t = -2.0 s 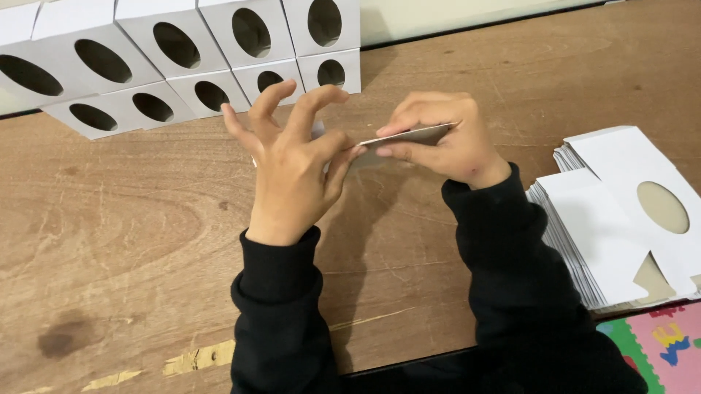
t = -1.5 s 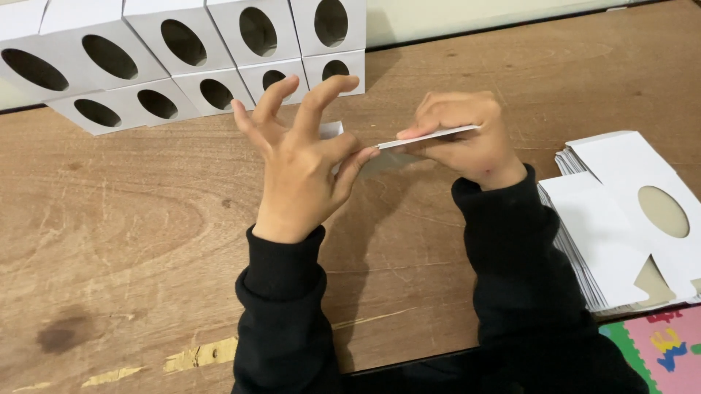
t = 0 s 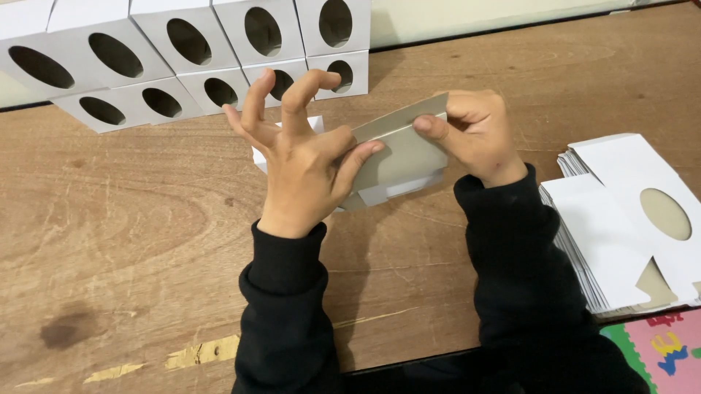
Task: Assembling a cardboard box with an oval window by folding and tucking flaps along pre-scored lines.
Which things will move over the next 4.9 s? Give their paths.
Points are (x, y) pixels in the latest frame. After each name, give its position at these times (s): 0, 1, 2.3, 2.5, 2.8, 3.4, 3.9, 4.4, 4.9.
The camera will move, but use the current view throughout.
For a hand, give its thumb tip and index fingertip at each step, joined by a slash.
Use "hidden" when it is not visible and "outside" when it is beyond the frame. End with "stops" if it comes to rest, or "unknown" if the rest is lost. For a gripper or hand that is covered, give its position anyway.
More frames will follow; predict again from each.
flat white cardboard box blank: (372, 162) (382, 164) (397, 146) (399, 142) (394, 139) (401, 128) (396, 140) (390, 143) (392, 137)
left hand: (384, 138)/(345, 164) (393, 146)/(362, 164) (401, 129)/(378, 120) (395, 128)/(343, 73) (370, 130)/(337, 98) (321, 120)/(302, 97) (317, 137)/(339, 123) (327, 142)/(356, 136) (378, 137)/(373, 125)
right hand: (417, 120)/(423, 139) (404, 144)/(414, 155) (437, 117)/(478, 140) (434, 116)/(480, 141) (439, 112)/(464, 132) (461, 88)/(485, 49) (418, 112)/(398, 105) (403, 140)/(396, 130) (401, 127)/(400, 108)

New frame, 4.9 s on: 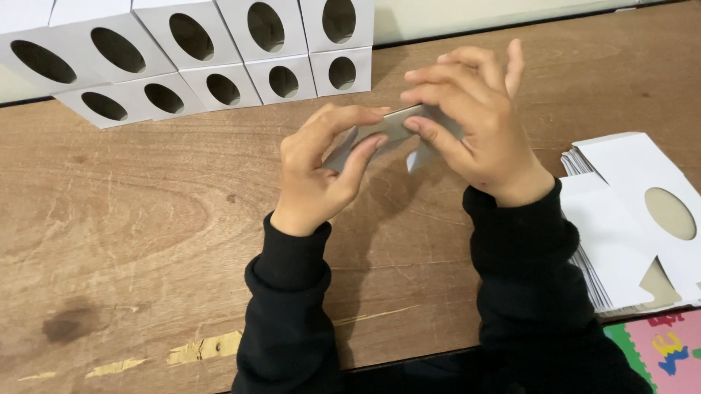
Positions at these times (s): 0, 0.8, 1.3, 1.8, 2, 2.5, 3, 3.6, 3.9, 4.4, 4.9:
flat white cardboard box blank: (396, 134) (400, 158) (404, 163) (404, 164) (409, 172) (409, 176) (408, 179) (409, 174) (404, 178) (398, 178) (398, 171)
left hand: (383, 133)/(379, 121) (389, 150)/(375, 150) (384, 150)/(382, 149) (402, 166)/(396, 165) (399, 160)/(383, 169) (405, 162)/(378, 175) (401, 167)/(393, 168) (402, 161)/(381, 170) (398, 162)/(369, 172) (398, 180)/(371, 162) (391, 178)/(364, 165)
right hand: (406, 123)/(405, 104) (398, 149)/(388, 135) (397, 156)/(396, 156) (399, 156)/(412, 164) (394, 171)/(412, 169) (396, 165)/(420, 173) (398, 172)/(402, 172) (403, 166)/(404, 168) (393, 169)/(398, 169) (393, 165)/(399, 171) (403, 158)/(398, 162)

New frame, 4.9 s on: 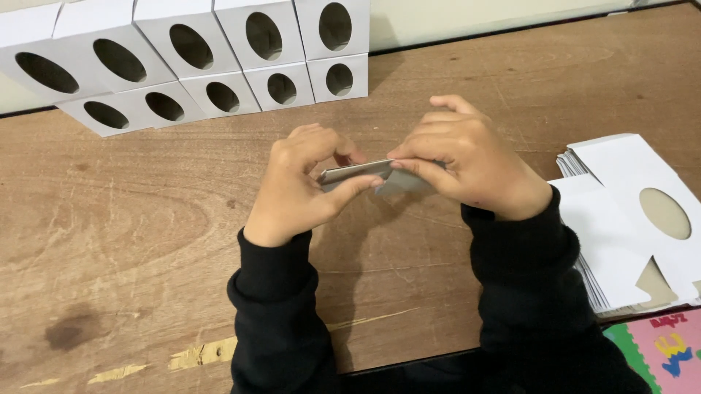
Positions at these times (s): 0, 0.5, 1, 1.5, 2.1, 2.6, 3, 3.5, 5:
flat white cardboard box blank: (392, 175) (394, 177) (387, 170) (388, 171) (386, 151) (384, 157) (382, 149) (384, 147) (370, 150)
left hand: (385, 182)/(359, 170) (387, 167)/(369, 176) (376, 169)/(357, 176) (368, 155)/(349, 164) (374, 134)/(366, 134) (387, 141)/(364, 142) (396, 148)/(365, 125) (408, 148)/(365, 129) (389, 141)/(352, 131)
right hand: (397, 163)/(393, 167) (391, 165)/(401, 171) (401, 165)/(402, 166) (387, 170)/(403, 89) (419, 135)/(451, 153) (458, 99)/(465, 133) (464, 87)/(464, 132) (455, 88)/(462, 133) (453, 94)/(449, 142)

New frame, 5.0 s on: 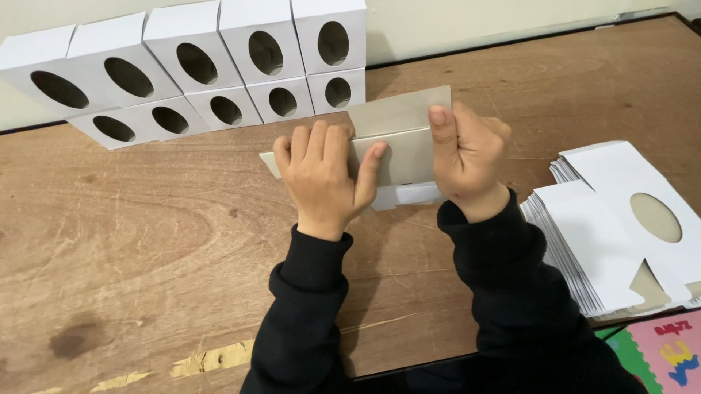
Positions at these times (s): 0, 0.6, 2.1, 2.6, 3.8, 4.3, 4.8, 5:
flat white cardboard box blank: (367, 159) (363, 161) (362, 170) (359, 170) (366, 160) (373, 126) (342, 88) (333, 69)
left hand: (384, 150)/(350, 141) (381, 146)/(350, 149) (368, 153)/(334, 161) (365, 150)/(338, 154) (356, 160)/(354, 146) (336, 127)/(354, 156) (325, 143)/(337, 140) (331, 149)/(337, 153)
right hand: (443, 106)/(441, 150) (437, 101)/(436, 147) (429, 129)/(444, 162) (423, 126)/(441, 161) (419, 121)/(432, 143) (443, 129)/(432, 121) (414, 177)/(404, 155) (413, 164)/(408, 140)

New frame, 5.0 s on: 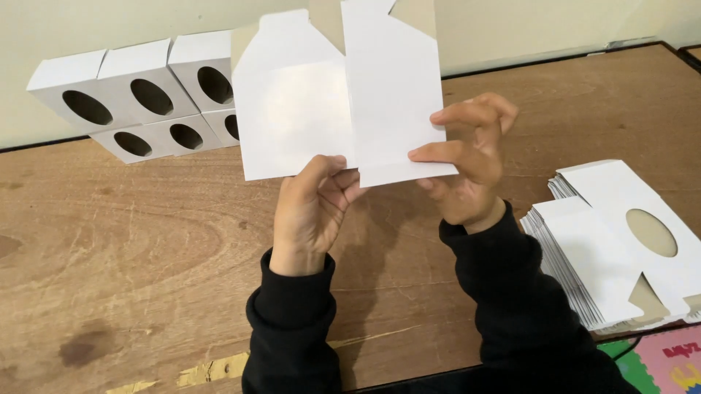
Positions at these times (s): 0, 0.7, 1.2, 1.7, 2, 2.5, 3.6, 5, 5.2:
flat white cardboard box blank: (344, 93) (332, 90) (314, 84) (328, 84) (343, 86) (336, 84) (343, 91) (339, 85) (336, 84)
left hand: (340, 163)/(345, 167) (362, 160)/(366, 145) (361, 145)/(326, 125) (386, 150)/(346, 129) (393, 159)/(354, 140) (398, 159)/(364, 146) (396, 160)/(382, 174) (376, 158)/(364, 169) (373, 156)/(359, 166)
right hand: (416, 176)/(411, 156) (424, 121)/(416, 160) (436, 131)/(418, 175) (435, 129)/(429, 177) (460, 139)/(423, 179) (433, 139)/(425, 179) (418, 141)/(414, 169) (403, 130)/(391, 178) (407, 131)/(391, 172)

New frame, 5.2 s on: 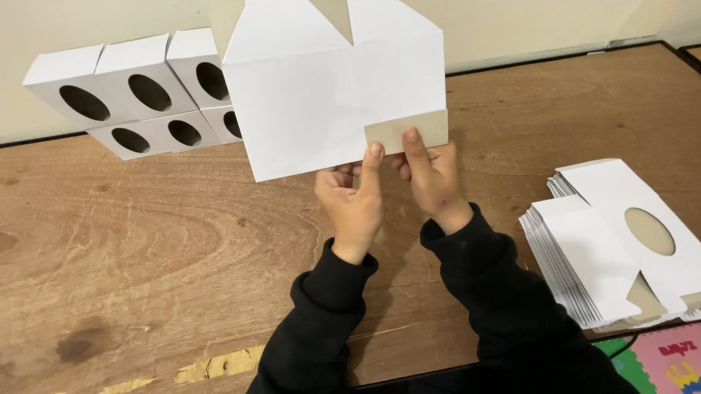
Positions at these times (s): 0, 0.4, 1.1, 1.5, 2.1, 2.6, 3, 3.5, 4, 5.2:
flat white cardboard box blank: (337, 79) (326, 78) (314, 81) (319, 84) (323, 83) (334, 78) (347, 86) (327, 97) (319, 90) (324, 78)
left hand: (374, 152)/(360, 161) (369, 146)/(343, 136) (384, 144)/(355, 138) (380, 151)/(368, 145) (380, 149)/(383, 156) (365, 158)/(378, 172) (377, 161)/(387, 192) (404, 155)/(403, 175) (381, 153)/(374, 146) (374, 151)/(383, 174)
right hand: (408, 127)/(392, 169) (419, 123)/(395, 174) (419, 120)/(403, 165) (409, 124)/(398, 170) (414, 124)/(405, 167) (405, 134)/(406, 174) (395, 148)/(388, 169) (396, 144)/(394, 179) (423, 127)/(398, 183) (433, 126)/(420, 161)

